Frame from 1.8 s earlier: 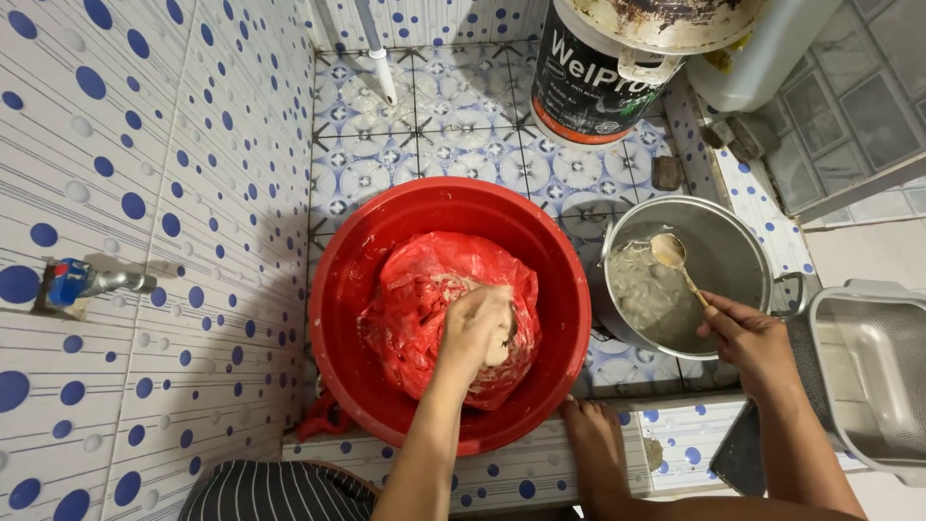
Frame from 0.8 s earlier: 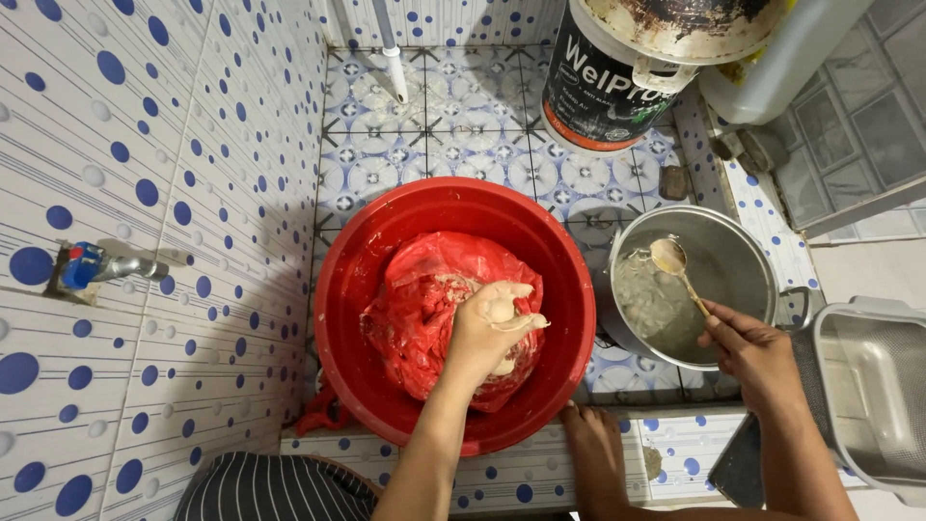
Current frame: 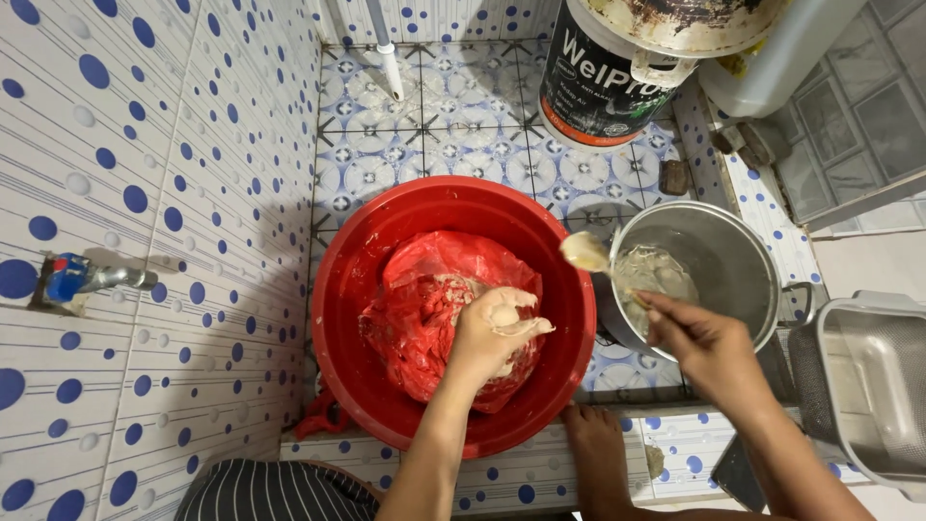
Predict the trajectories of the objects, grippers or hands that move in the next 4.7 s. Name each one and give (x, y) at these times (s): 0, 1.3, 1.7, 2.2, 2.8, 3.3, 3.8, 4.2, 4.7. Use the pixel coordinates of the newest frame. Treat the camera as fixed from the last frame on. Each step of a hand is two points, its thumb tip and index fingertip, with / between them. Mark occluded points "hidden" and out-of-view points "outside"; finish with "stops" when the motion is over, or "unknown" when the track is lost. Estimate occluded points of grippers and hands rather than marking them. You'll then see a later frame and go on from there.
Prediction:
metal spoon coated with paste: (609, 269) (576, 307) (664, 295) (675, 271) (545, 381) (578, 353) (571, 368) (579, 356) (579, 353)
beige meatball: (502, 314) (556, 291) (648, 281) hidden hidden hidden hidden hidden hidden
left hand: (546, 328)/(533, 301) (509, 330)/(505, 326) (508, 328)/(500, 334) (516, 326)/(500, 334) (519, 299)/(510, 308) (575, 337)/(564, 321) (509, 310)/(490, 310) (466, 274)/(483, 298) (521, 320)/(512, 309)
right hand: (651, 329)/(640, 296) (619, 336)/(607, 326) (684, 316)/(679, 309) (695, 309)/(688, 299) (579, 392)/(570, 385) (609, 366)/(600, 364) (608, 387)/(592, 380) (614, 377)/(601, 371) (613, 373)/(602, 375)

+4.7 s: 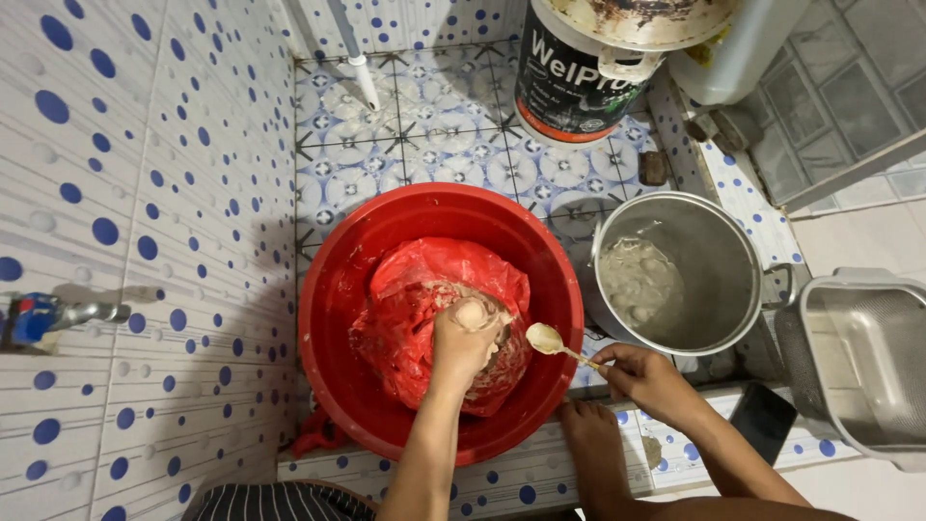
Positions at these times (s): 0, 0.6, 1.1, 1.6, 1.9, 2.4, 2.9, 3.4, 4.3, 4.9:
metal spoon coated with paste: (566, 350) (568, 347) (570, 346) (572, 345) (572, 344) (572, 345) (582, 305) (522, 294) (519, 337) (654, 291)
beige meatball: (470, 313) (479, 314) (479, 307) (480, 315) (477, 313) (482, 314) (483, 314) (484, 314) (492, 326) (638, 282)
left hand: (506, 321)/(496, 311) (518, 319)/(506, 300) (521, 319)/(497, 317) (521, 324)/(506, 305) (523, 317)/(498, 322) (521, 323)/(507, 299) (505, 307)/(501, 307) (526, 324)/(504, 311) (506, 330)/(497, 323) (496, 322)/(495, 327)
right hand: (600, 368)/(590, 371) (603, 366)/(592, 369) (604, 365)/(594, 368) (605, 363)/(595, 366) (606, 363)/(596, 367) (607, 364)/(596, 366) (623, 340)/(609, 331) (579, 331)/(554, 306) (554, 351)/(544, 348) (676, 307)/(672, 303)

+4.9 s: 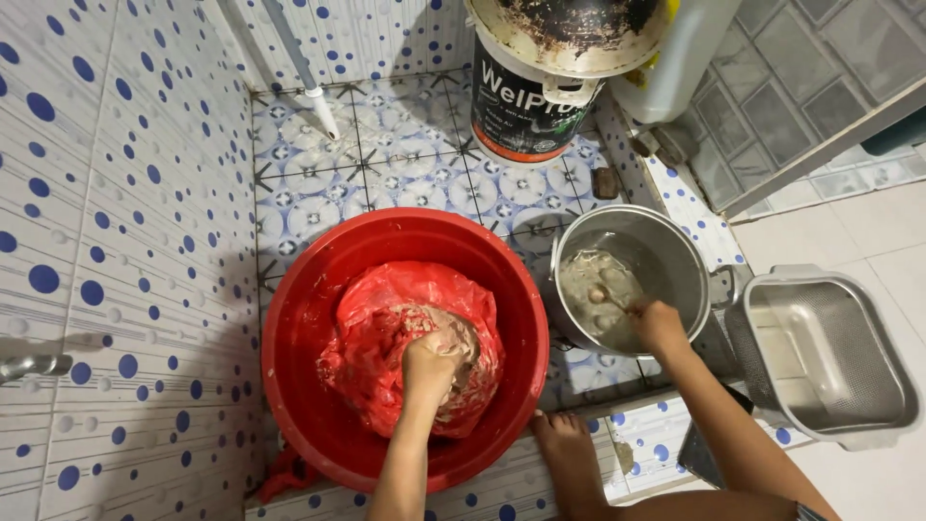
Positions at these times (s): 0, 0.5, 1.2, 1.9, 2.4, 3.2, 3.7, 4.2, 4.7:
metal spoon coated with paste: (612, 301) (590, 278) (521, 366) (623, 302) (607, 308) (611, 294) (591, 287) (592, 287) (581, 285)
left hand: (461, 344)/(459, 348) (466, 336)/(455, 348) (514, 359)/(500, 341) (460, 345)/(446, 337) (446, 329)/(452, 328) (455, 331)/(450, 326) (478, 348)/(463, 348) (478, 342)/(470, 332) (481, 342)/(468, 343)
right hand: (633, 316)/(629, 311) (619, 309)/(608, 297) (547, 369)/(536, 368) (636, 314)/(627, 306) (634, 329)/(621, 320) (644, 319)/(633, 308) (625, 321)/(618, 307) (624, 322)/(616, 309) (616, 321)/(608, 307)

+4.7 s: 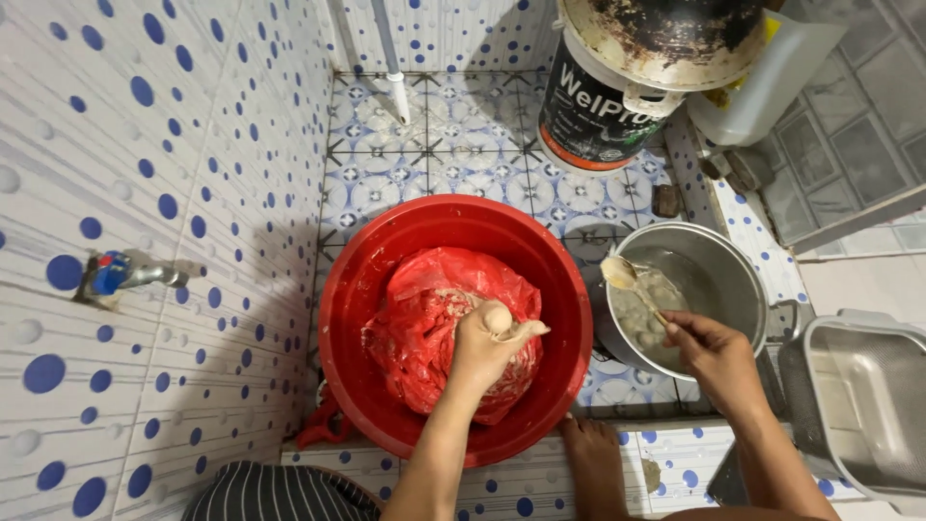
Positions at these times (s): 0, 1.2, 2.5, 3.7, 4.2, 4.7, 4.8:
metal spoon coated with paste: (638, 289) (529, 330) (673, 313) (550, 355) (530, 352) (584, 303) (587, 309)
left hand: (534, 327)/(521, 326) (528, 340)/(525, 332) (503, 335)/(503, 339) (466, 297)/(496, 315) (473, 307)/(495, 314) (481, 301)/(480, 301) (503, 310)/(494, 305)
right hand: (671, 330)/(663, 316) (573, 363)/(553, 341) (688, 328)/(684, 320) (591, 371)/(574, 363) (576, 381)/(552, 351) (627, 347)/(614, 324) (628, 351)/(615, 330)

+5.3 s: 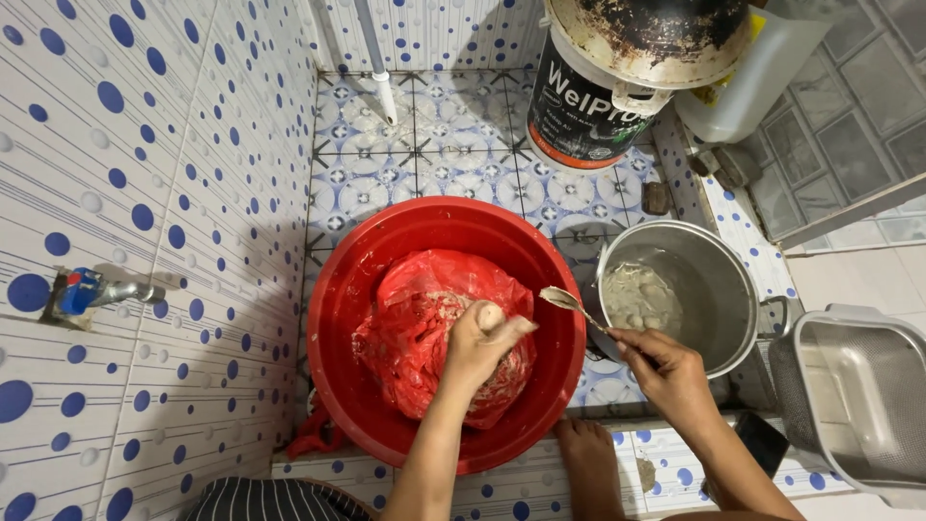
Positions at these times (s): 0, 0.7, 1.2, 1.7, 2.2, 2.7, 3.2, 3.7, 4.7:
metal spoon coated with paste: (582, 310) (581, 312) (583, 312) (586, 311) (583, 312) (582, 315) (539, 320) (532, 350) (660, 323)
beige meatball: (489, 316) (481, 323) (487, 320) (494, 317) (500, 329) (501, 331) (501, 333) (508, 338) hidden
left hand: (528, 325)/(509, 318) (520, 331)/(505, 326) (529, 327)/(516, 322) (541, 328)/(514, 326) (537, 347)/(515, 340) (542, 331)/(527, 330) (540, 342)/(532, 332) (520, 342)/(516, 345) (481, 355)/(477, 356)
right hand: (620, 352)/(609, 331) (620, 354)/(610, 333) (620, 344)/(606, 331) (623, 346)/(610, 332) (620, 347)/(608, 333) (616, 347)/(603, 333) (588, 360)/(569, 333) (570, 374)/(550, 363) (679, 342)/(671, 338)

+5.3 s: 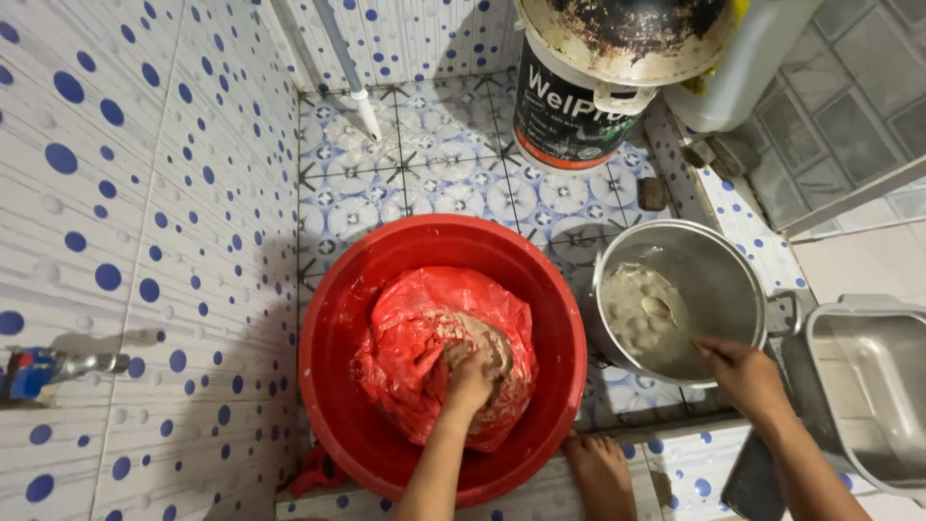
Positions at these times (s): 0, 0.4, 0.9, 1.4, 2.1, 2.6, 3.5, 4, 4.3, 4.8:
metal spoon coated with paste: (674, 326) (684, 324) (678, 322) (659, 323) (647, 283) (591, 294) (584, 302) stops
lump of beige meat paste: hidden hidden hidden (475, 373) (458, 353) (469, 375) (479, 364) (473, 367) (478, 378) (477, 368)
left hand: (489, 374)/(494, 355) (483, 366)/(501, 339) (511, 340)/(519, 355) (479, 371)/(491, 357) (481, 341)/(460, 328) (447, 330)/(461, 344) (501, 344)/(490, 337) (497, 364)/(476, 379) (503, 350)/(494, 366) (510, 367)/(501, 360)
right hand: (707, 354)/(695, 340) (717, 361)/(707, 347) (714, 362)/(701, 343) (698, 359)/(687, 346) (700, 327)/(689, 308) (640, 340)/(626, 317) (634, 343)/(621, 323) stops

